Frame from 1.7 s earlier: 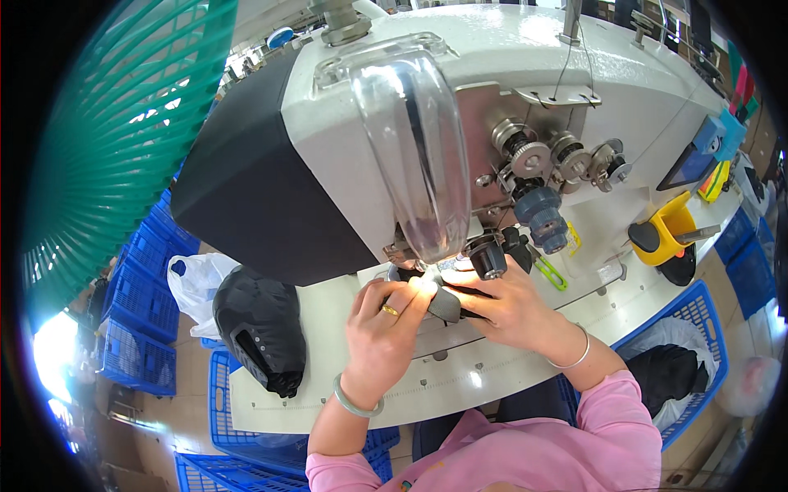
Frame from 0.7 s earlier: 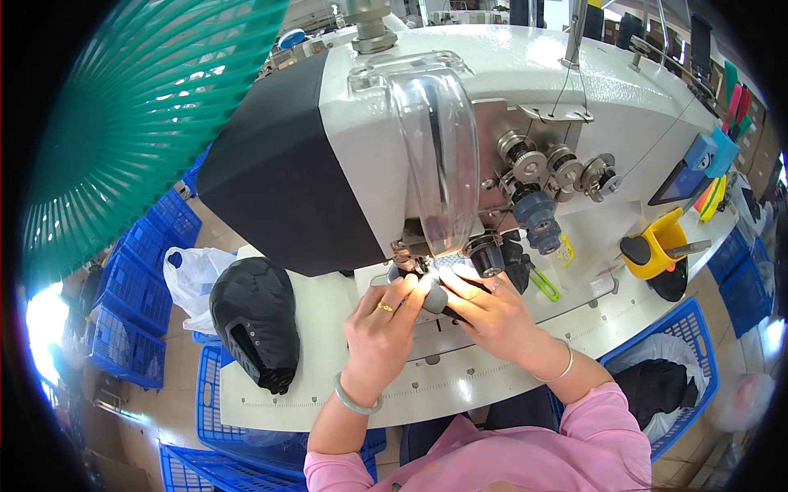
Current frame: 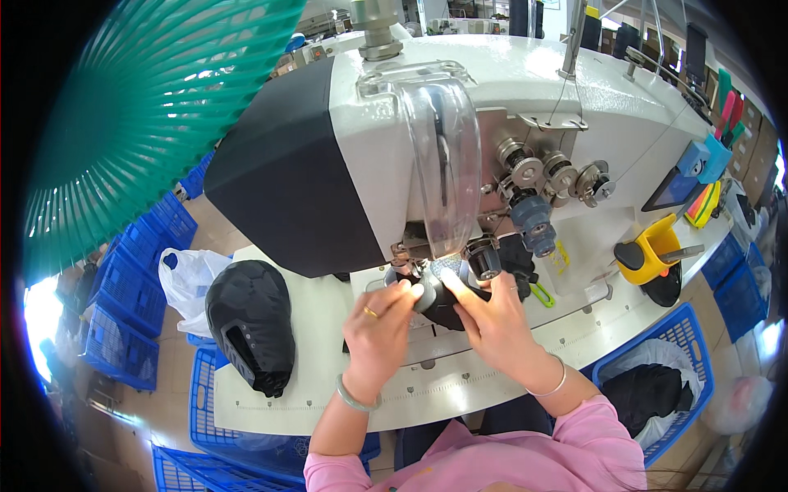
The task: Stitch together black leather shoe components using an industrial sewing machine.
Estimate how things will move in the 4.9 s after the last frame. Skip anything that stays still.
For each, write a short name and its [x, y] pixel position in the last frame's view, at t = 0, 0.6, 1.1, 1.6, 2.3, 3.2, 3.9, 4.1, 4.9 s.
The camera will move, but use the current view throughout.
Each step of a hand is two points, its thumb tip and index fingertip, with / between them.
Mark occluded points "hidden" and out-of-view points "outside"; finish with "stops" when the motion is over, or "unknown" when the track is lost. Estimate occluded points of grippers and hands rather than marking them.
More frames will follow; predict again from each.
black leather shoe upper: [453, 301] [450, 310] [448, 313] [447, 312] [447, 311] [457, 304] [438, 285] [436, 281] [434, 264]
left hand: [406, 308]/[414, 289] [406, 308]/[418, 291] [405, 296]/[406, 283] [403, 299]/[411, 287] [402, 290]/[406, 280] [403, 292]/[412, 283] [410, 309]/[416, 285] [415, 312]/[419, 287] [410, 299]/[413, 282]
right hand: [457, 310]/[452, 283] [448, 309]/[444, 274] [441, 307]/[438, 269] [434, 304]/[437, 263] [434, 297]/[452, 286] [439, 275]/[449, 270] [445, 302]/[444, 266] [452, 298]/[442, 263] [454, 275]/[437, 254]

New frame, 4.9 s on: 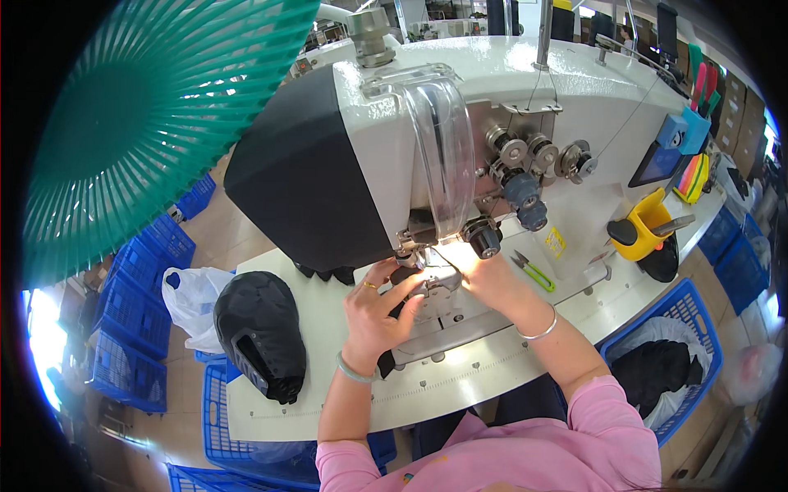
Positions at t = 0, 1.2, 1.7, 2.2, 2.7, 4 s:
black leather shoe upper: [436, 258] [425, 372] [457, 379] [460, 380] [457, 384] [463, 388]
left hand: [416, 295]/[418, 277] [394, 321]/[388, 320] [432, 319]/[438, 334] [432, 348]/[449, 341] [436, 358]/[450, 347] [445, 366]/[456, 360]
right hand: [456, 268]/[438, 249] [424, 339]/[403, 327] [464, 320]/[451, 342] [455, 320]/[461, 351] [456, 326]/[456, 352] [464, 365]/[461, 362]

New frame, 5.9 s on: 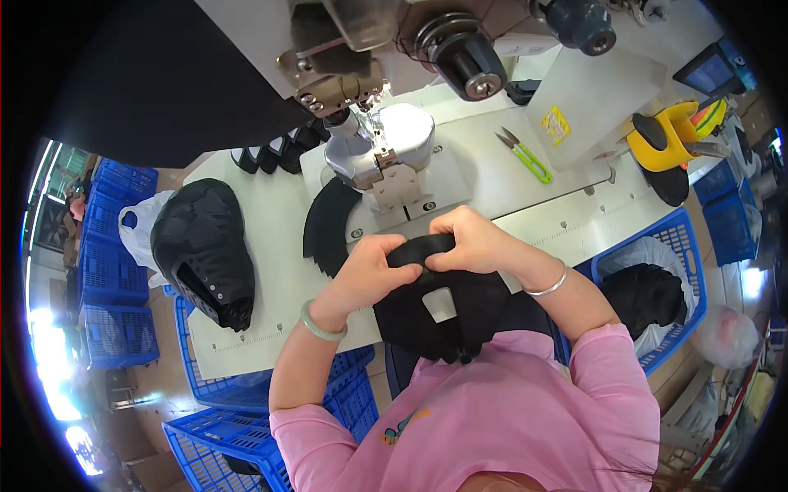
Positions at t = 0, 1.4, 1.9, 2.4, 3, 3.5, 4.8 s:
black leather shoe upper: [440, 293] [434, 295] [443, 312] [450, 315] [550, 248] outside [488, 268]
left hand: [419, 272]/[416, 271] [409, 251]/[401, 246] [413, 273]/[431, 273] [422, 279]/[433, 280] [496, 279]/[516, 105] unknown
right hand: [431, 270]/[438, 257] [422, 255]/[424, 244] [434, 245]/[431, 276] [428, 240]/[438, 278] [587, 117]/[557, 140] unknown

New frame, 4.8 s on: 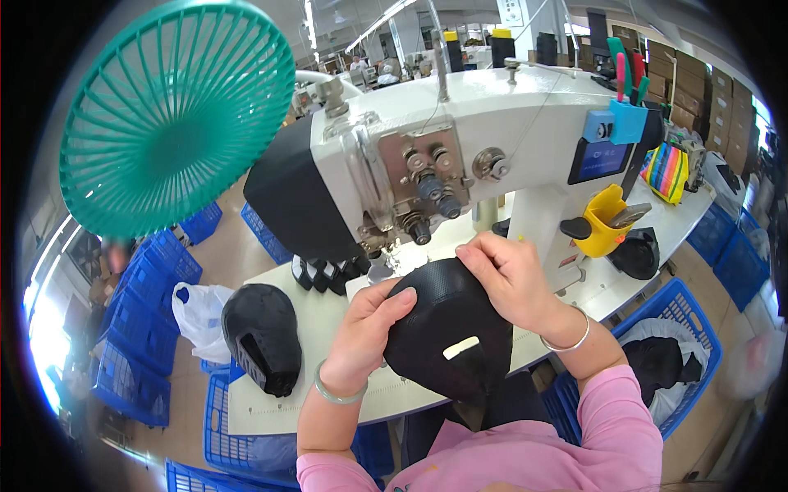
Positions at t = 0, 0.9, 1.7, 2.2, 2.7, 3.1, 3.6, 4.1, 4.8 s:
black leather shoe upper: [448, 327] [441, 363] [441, 371] [434, 367] [429, 370] [432, 374] [392, 380] [264, 336] [264, 336]
left hand: [406, 289]/[429, 279] [415, 321]/[434, 317] [415, 337]/[427, 338] [395, 329]/[417, 329] [385, 344]/[404, 342] [384, 349]/[402, 346] [357, 366]/[350, 354] [220, 331]/[215, 329] [306, 323]/[303, 305]
right hand: [457, 252]/[463, 262] [437, 313]/[427, 321] [423, 315]/[423, 331] [429, 313]/[426, 330] [432, 319]/[426, 332] [437, 321]/[428, 336] [426, 335]/[412, 338] [530, 328]/[525, 330] [656, 249]/[659, 251]

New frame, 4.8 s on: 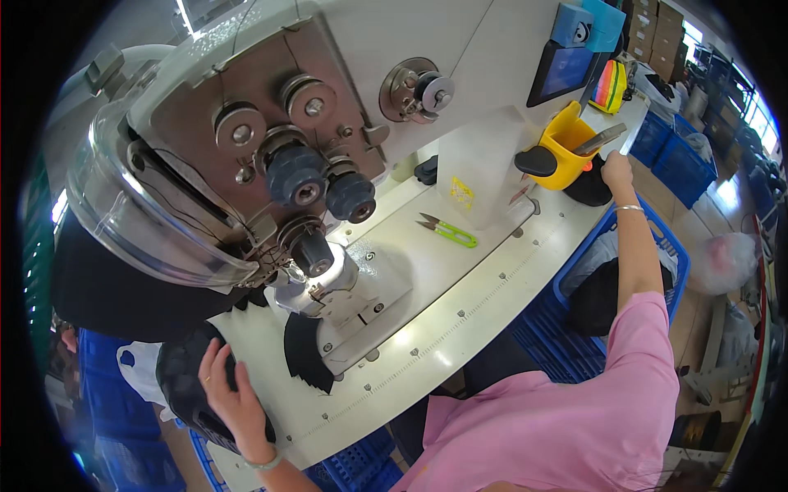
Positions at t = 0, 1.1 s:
black leather shoe upper: [591, 184] [439, 349]
left hand: [237, 365]/[226, 346] [333, 309]/[311, 287]
right hand: [606, 162]/[609, 164] [449, 309]/[423, 317]

